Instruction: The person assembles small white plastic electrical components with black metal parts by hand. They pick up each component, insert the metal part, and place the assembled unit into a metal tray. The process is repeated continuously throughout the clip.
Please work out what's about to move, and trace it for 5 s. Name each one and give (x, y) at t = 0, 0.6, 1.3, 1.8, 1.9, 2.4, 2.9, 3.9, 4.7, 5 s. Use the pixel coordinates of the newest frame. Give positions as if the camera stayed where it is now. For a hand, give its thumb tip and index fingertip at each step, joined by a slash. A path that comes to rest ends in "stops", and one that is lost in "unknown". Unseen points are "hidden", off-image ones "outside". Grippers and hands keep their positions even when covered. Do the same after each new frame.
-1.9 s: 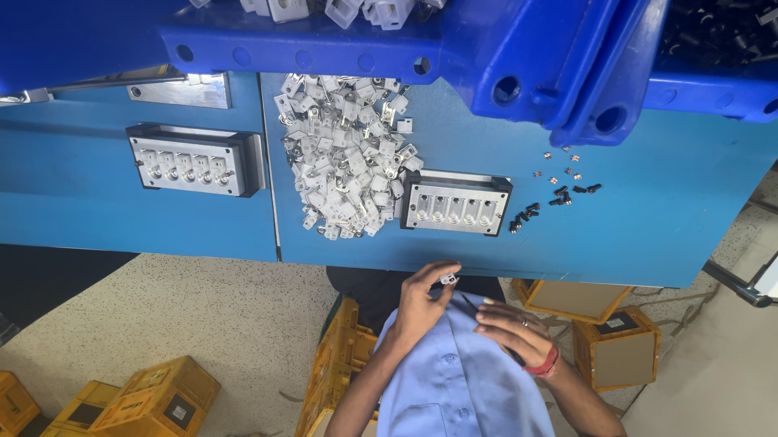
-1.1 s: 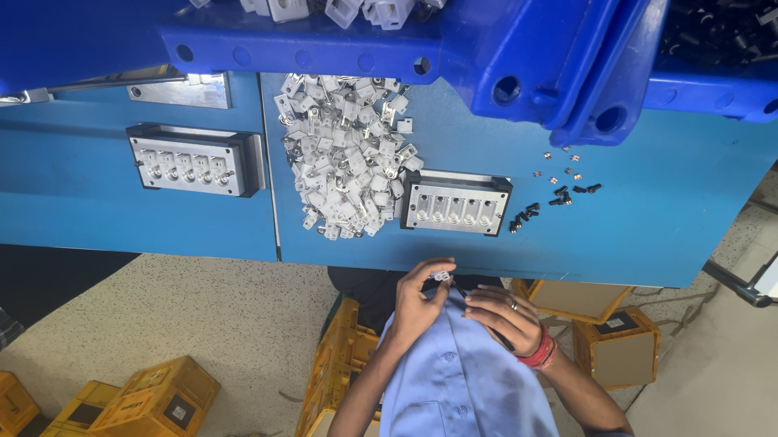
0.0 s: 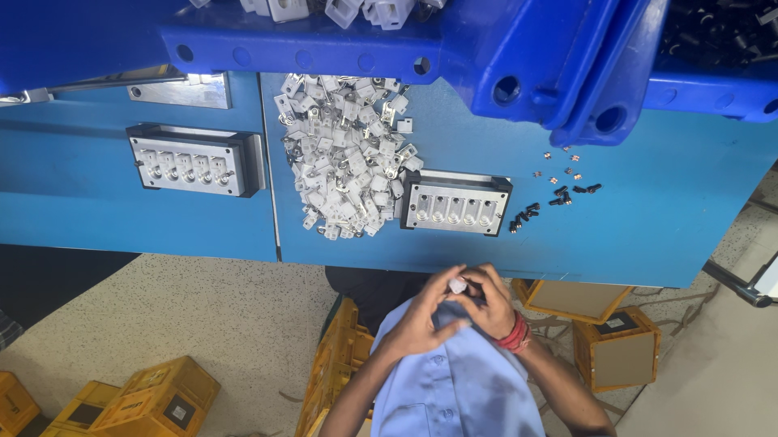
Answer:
thin black hand tool: (477, 291) (511, 223) hidden hidden hidden (473, 302) (478, 289) hidden hidden (461, 304)
white plastic housing: (457, 285) (492, 214) stops
white plastic housing: hidden hidden hidden (461, 280) (459, 277) (449, 277) (464, 283) (474, 210) stops
white plastic housing: hidden hidden hidden hidden hidden hidden hidden (421, 279) (437, 283) (434, 279)
left hand: (464, 322)/(456, 271) (364, 230)/(376, 214) (495, 215)/(487, 196) (461, 280)/(462, 257) (461, 282)/(462, 259) (452, 282)/(458, 261) (460, 319)/(458, 270) (430, 280)/(417, 268) (448, 288)/(443, 271) (437, 283)/(440, 264)
right hand: (455, 295)/(463, 273) (494, 225)/(510, 205) (506, 237)/(513, 224) (468, 280)/(472, 273) (463, 276)/(468, 269) (481, 332)/(479, 319) (458, 300)/(469, 272) (515, 238)/(520, 224) (453, 279)/(452, 269) (470, 332)/(464, 318)

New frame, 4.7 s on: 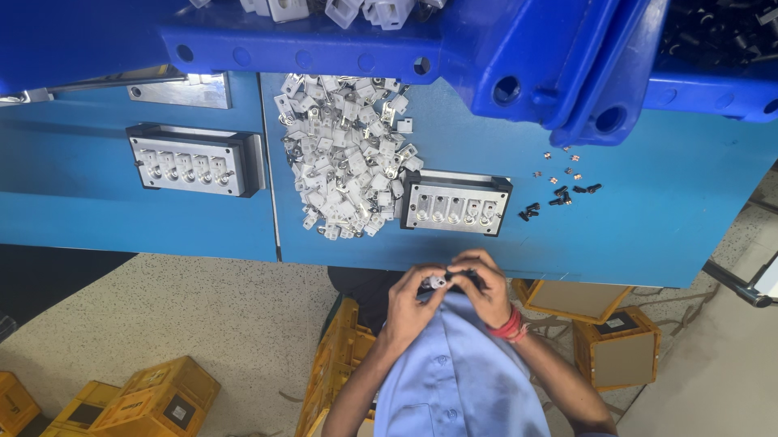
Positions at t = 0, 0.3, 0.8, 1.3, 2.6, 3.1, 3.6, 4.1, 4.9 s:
thin black hand tool: hidden (460, 303) hidden hidden (466, 329) (463, 300) (466, 301) (470, 302) (550, 246)
white plastic housing: (436, 282) (433, 278) (445, 277) (459, 204) stops
white plastic housing: hidden hidden hidden hidden (432, 281) (439, 289) (436, 279) (437, 257) (441, 207)
left hand: (447, 287)/(442, 270) (436, 282)/(439, 263) (450, 304)/(444, 260) (381, 233)/(376, 219) (440, 285)/(439, 272) (438, 289)/(444, 271) (439, 284)/(442, 265) (433, 265)/(438, 241) (387, 189)/(367, 175)
right hand: (452, 278)/(452, 268) (469, 331)/(463, 317) (451, 300)/(454, 279) (449, 220)/(461, 195) (452, 320)/(468, 314) (457, 293)/(445, 286) (473, 320)/(470, 311) (475, 334)/(472, 323) (538, 238)/(542, 229)

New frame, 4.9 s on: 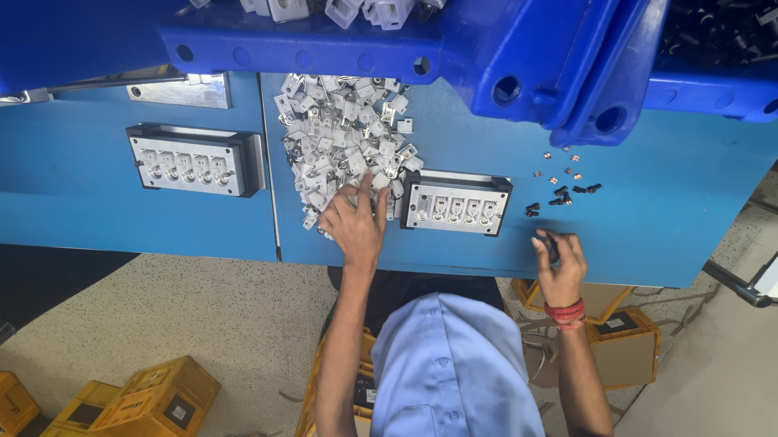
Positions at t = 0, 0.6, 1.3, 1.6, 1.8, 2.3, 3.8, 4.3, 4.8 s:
five-slot metal tray: (456, 209) (456, 209) (456, 209) (456, 209) (456, 209) (456, 209) (290, 239) (121, 185) (96, 172)
thin black hand tool: (550, 248) (540, 240) (491, 266) (467, 278) (453, 318) (445, 304) (546, 227) stops
white plastic housing: hidden (405, 292) (441, 300) (430, 285) (428, 281) (425, 287) hidden hidden hidden
left hand: (386, 191)/(366, 177) (409, 300)/(402, 280) (449, 306)/(447, 285) (432, 291)/(436, 270) (429, 288)/(434, 267) (423, 298)/(436, 278) (296, 266)/(270, 246) (122, 206)/(129, 189) (92, 194)/(106, 181)
right hand: (537, 240)/(541, 231) (527, 233)/(536, 227) (447, 305)/(456, 293) (474, 295)/(466, 287) (468, 354)/(465, 341) (455, 334)/(450, 323) (533, 215)/(543, 211) (536, 216)/(549, 226) (539, 216)/(548, 222)

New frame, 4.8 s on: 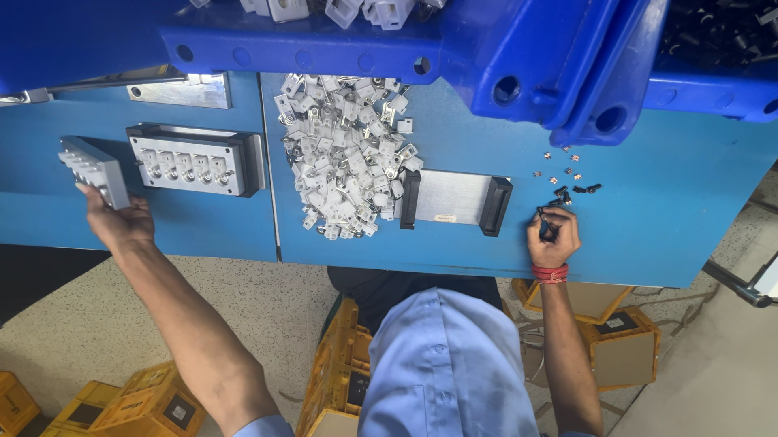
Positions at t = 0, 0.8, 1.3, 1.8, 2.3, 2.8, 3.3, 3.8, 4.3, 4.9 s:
five-slot metal tray: (94, 171) (98, 148) (89, 144) stops
thin black hand tool: (547, 228) (547, 228) (546, 227) (547, 227) (544, 237) (540, 244) (540, 244) hidden hidden hidden
left hand: (90, 193)/(104, 180) (87, 168)/(108, 157) (248, 169)/(165, 192) (269, 225)/(237, 226) (372, 241)/(373, 229) (384, 236)/(373, 225) (376, 235)/(374, 224) (376, 235)/(374, 224) (665, 251)/(719, 215) outside
right hand: (537, 215)/(546, 221) (538, 214)/(544, 215) (537, 213)/(543, 215) (537, 211)/(543, 212) (530, 220)/(535, 217) (527, 228)/(534, 226) (525, 227)/(534, 225) (581, 229)/(572, 208) (559, 234)/(554, 215) (551, 191)/(554, 188)

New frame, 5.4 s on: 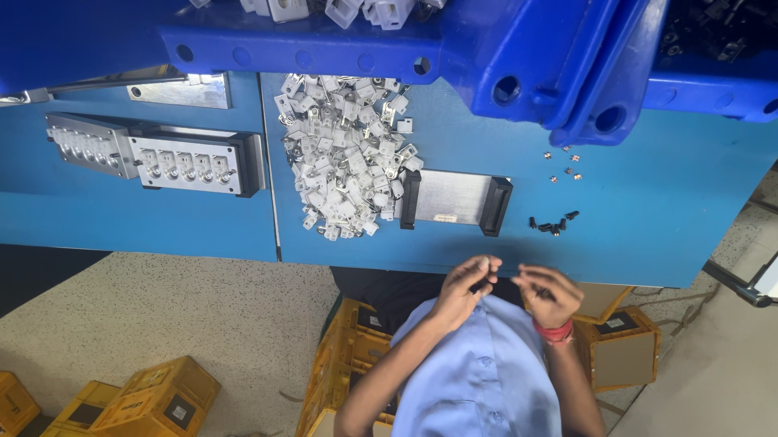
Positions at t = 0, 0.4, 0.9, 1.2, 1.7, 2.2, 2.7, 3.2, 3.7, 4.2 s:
thin black hand tool: hidden (546, 319) hidden hidden hidden hidden hidden (516, 298) hidden hidden
bunch of small black inserts: (481, 282) (486, 284) (472, 272) (465, 266) (478, 274) (461, 258) (466, 263) (481, 283) (469, 268) (474, 266)
left hand: (483, 262)/(495, 264) (504, 282)/(509, 279) (494, 272)/(487, 267) (480, 263)/(486, 257) (499, 277)/(503, 273) (470, 251)/(478, 244) (485, 261)/(489, 249) (499, 302)/(503, 271) (484, 267)/(491, 257) (493, 267)/(497, 257)
right hand: (514, 277)/(523, 269) (512, 303)/(533, 297) (495, 270)/(504, 256) (537, 195)/(558, 177) (509, 283)/(513, 273) (511, 241)/(526, 219) (530, 219)/(528, 217) (503, 302)/(501, 287) (541, 167)/(563, 151) (507, 271)/(507, 263)

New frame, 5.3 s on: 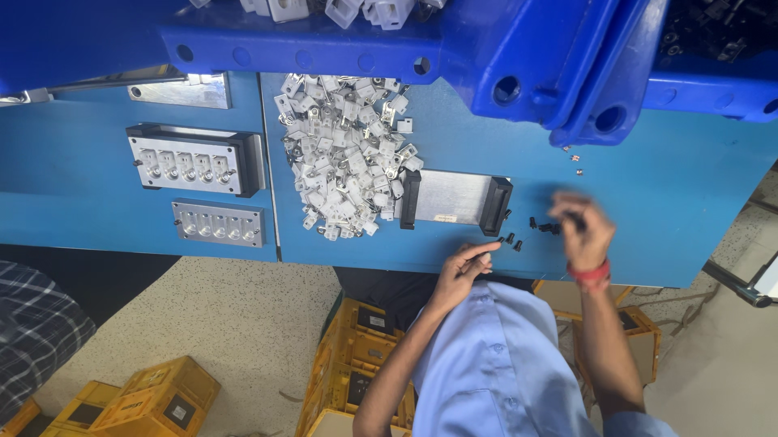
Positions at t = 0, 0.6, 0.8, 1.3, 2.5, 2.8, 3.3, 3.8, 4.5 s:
thin black hand tool: (576, 222) (588, 204) (591, 198) (601, 183) (580, 214) hidden hidden hidden hidden
bunch of small black inserts: (468, 266) (480, 279) (485, 275) (462, 266) (469, 271) hidden hidden hidden hidden
left hand: (490, 258)/(498, 244) (502, 290)/(504, 283) (504, 280)/(499, 275) (482, 266)/(484, 256) (473, 270)/(479, 256) (490, 274)/(497, 259) (512, 308)/(505, 300) (768, 67)/outside (767, 60)/outside
right hand: (562, 212)/(557, 208) (507, 293)/(510, 282) (497, 276)/(504, 262) (571, 173)/(590, 166) (549, 204)/(566, 195) (565, 192)/(568, 193) (516, 314)/(519, 294) (566, 232)/(572, 229) (572, 226)/(577, 222)

